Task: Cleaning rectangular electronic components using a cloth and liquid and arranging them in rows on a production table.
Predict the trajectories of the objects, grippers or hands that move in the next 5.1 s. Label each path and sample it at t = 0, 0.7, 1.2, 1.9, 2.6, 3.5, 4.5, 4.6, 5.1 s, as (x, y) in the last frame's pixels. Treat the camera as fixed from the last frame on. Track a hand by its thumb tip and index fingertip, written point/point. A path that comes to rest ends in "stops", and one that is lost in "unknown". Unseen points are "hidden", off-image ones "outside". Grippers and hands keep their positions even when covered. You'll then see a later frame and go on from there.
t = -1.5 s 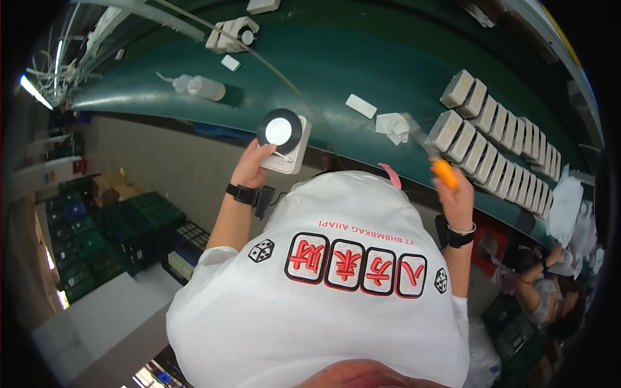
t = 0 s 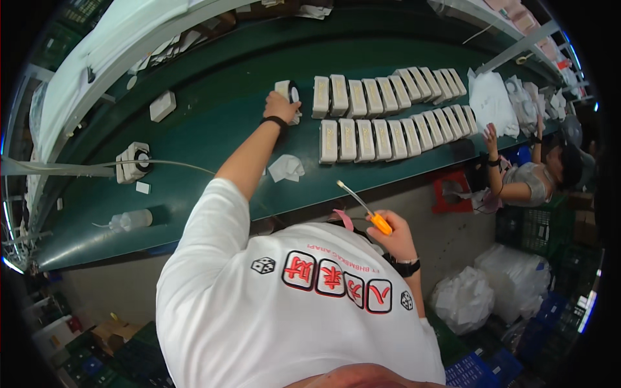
white speaker with black disc: (287, 101) (303, 98) stops
white speaker with black disc: (162, 106) (162, 106) (186, 90) (204, 238) (201, 260) (195, 260) (181, 217) (175, 221) (199, 207)
orange air blow gun: (379, 222) (364, 203) (354, 199) (290, 218) (267, 232) (264, 225) (373, 191) (373, 191) (368, 197)
left hand: (299, 104)/(276, 96) (188, 102)/(193, 106) (190, 92)/(196, 92) (207, 237)/(210, 227) (212, 262)/(196, 250) (193, 267)/(198, 255) (199, 202)/(224, 188) (195, 201)/(224, 187) (229, 201)/(213, 168)
right hand: (370, 233)/(373, 223) (358, 217)/(362, 210) (347, 213)/(349, 198) (307, 221)/(311, 207) (284, 232)/(293, 217) (281, 226)/(288, 212) (365, 193)/(368, 188) (365, 191)/(369, 186) (347, 207)/(346, 204)

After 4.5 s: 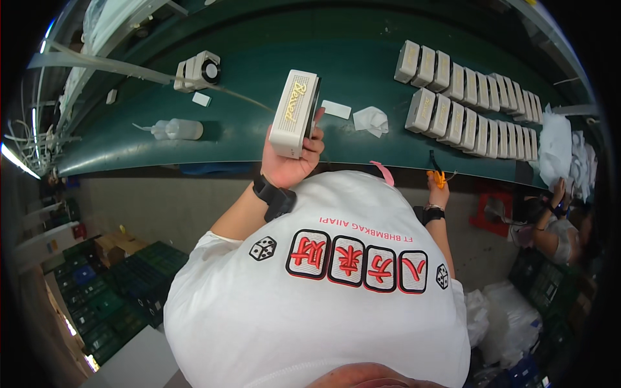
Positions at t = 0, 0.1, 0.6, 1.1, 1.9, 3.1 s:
white speaker with black disc: (295, 113) (295, 111) (340, 103) (453, 163) (537, 176) hidden
left hand: (284, 118)/(321, 112) (282, 115)/(325, 110) (328, 125)/(318, 86) (426, 163)/(446, 127) (399, 155)/(399, 134) (219, 68)/(208, 76)
right hand: (430, 176)/(434, 173) (431, 175)/(435, 171) (416, 182)/(415, 179) (439, 187)/(469, 152) (532, 182)/(539, 188) (419, 183)/(428, 168)

